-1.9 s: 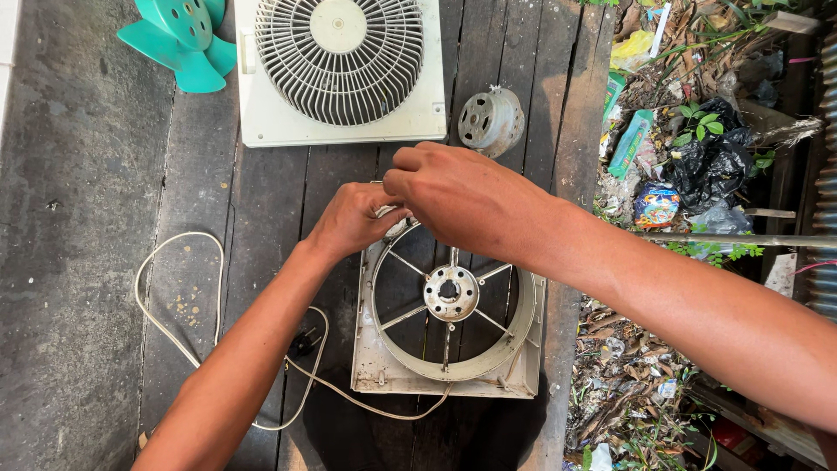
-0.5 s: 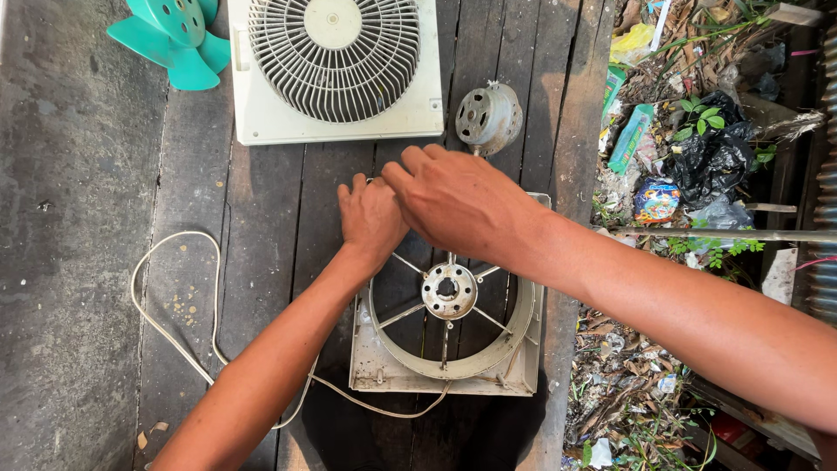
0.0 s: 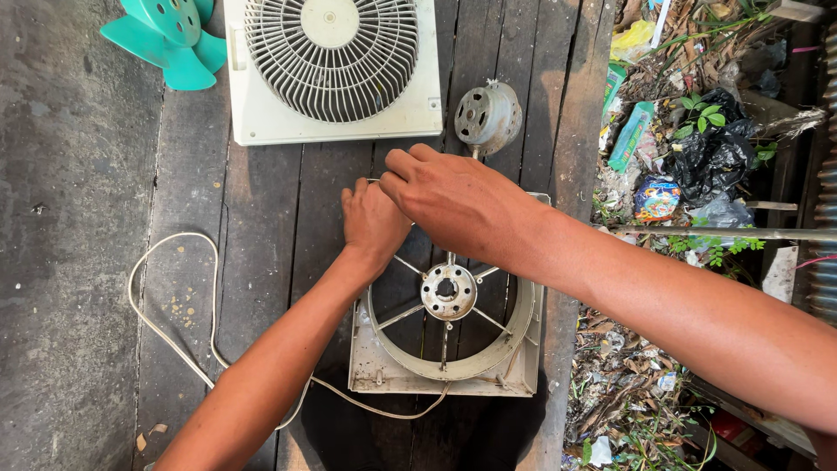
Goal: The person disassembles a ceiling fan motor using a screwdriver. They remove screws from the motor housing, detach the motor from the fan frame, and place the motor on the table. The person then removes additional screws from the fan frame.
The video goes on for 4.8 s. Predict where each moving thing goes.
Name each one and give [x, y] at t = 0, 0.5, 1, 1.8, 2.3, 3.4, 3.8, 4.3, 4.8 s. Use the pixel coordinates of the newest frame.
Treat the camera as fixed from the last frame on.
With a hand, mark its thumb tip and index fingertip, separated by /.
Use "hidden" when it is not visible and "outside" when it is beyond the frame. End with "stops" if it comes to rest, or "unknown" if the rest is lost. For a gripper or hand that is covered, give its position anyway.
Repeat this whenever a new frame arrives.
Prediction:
small screw: hidden hidden hidden hidden hidden [71, 342] outside outside outside
left hand: [406, 199]/[395, 206] [411, 202]/[396, 204] [408, 208]/[397, 202] [410, 200]/[399, 198] [414, 205]/[395, 198] [78, 351]/[47, 350] outside outside outside
right hand: [431, 204]/[407, 192] [439, 203]/[413, 189] [424, 192]/[424, 174] [420, 215]/[386, 194] [423, 193]/[410, 187] outside outside outside outside

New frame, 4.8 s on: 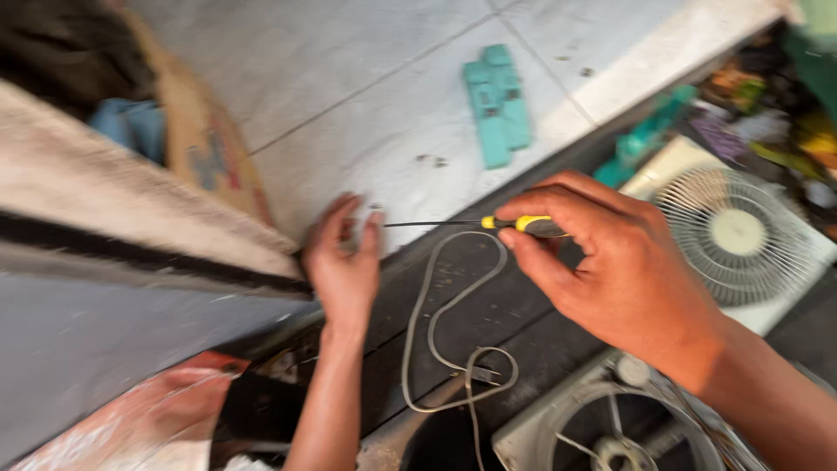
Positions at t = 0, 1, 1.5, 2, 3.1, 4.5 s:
yellow-handled screwdriver: [507, 224] outside outside outside outside outside
small round geared motor: [634, 370] [597, 361] [593, 365] [611, 355] [672, 313] [686, 347]
left hand: [373, 214]/[357, 194] [603, 363]/[644, 367] [604, 379]/[644, 363] [621, 370]/[664, 358] [684, 297]/[691, 329] [643, 339]/[645, 325]
right hand: [505, 239]/[501, 212] outside outside outside outside outside

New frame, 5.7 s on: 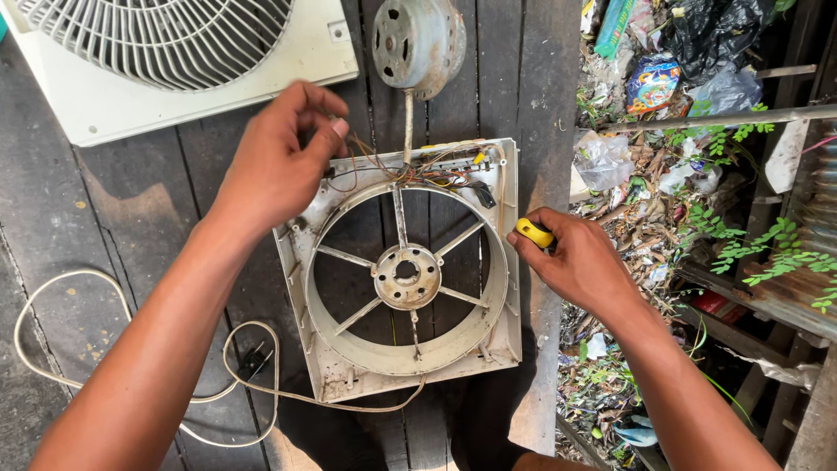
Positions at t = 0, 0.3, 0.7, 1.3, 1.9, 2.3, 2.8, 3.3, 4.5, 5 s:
yellow-handled screwdriver: [532, 234] [529, 233] [526, 259] [512, 263] [487, 317] [624, 358] outside hidden hidden hidden
small round geared motor: [318, 131] [321, 129] [304, 98] stops
white power cord with plug: [59, 276] [59, 276] [59, 276] [59, 276] outside [497, 323] [495, 108] outside outside outside
left hand: [343, 127]/[337, 119] [339, 118]/[329, 109] [356, 363]/[332, 364] [367, 363]/[363, 357] [436, 419]/[421, 402] [558, 464]/[558, 420] [236, 293]/[156, 340] outside unknown
right hand: [513, 239]/[531, 237] [512, 242]/[526, 233] [511, 270]/[516, 263] [489, 273]/[511, 257] [483, 335]/[471, 318] [581, 371]/[584, 357] outside outside unknown

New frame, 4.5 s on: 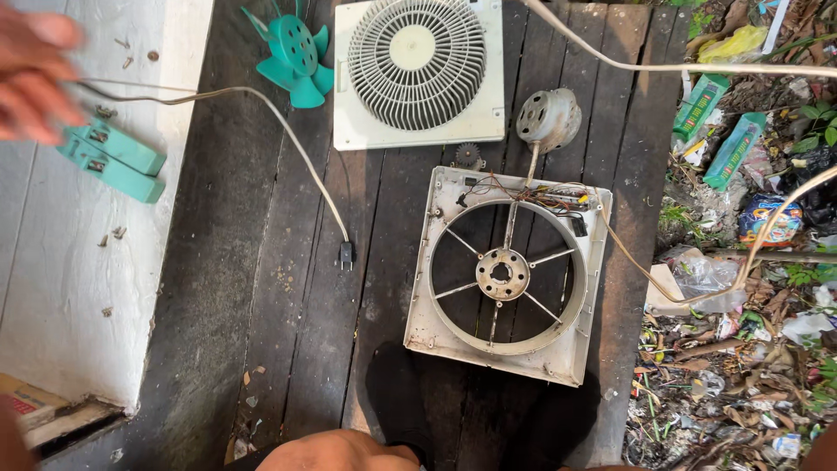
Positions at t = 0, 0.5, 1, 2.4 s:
yellow-handled screwdriver: hidden hidden outside [762, 139]
white power cord with plug: [575, 39] [517, 112] [533, 31] [505, 40]
left hand: [131, 77]/[132, 82] [272, 89]/[271, 108] outside/[360, 25] [360, 244]/[361, 243]

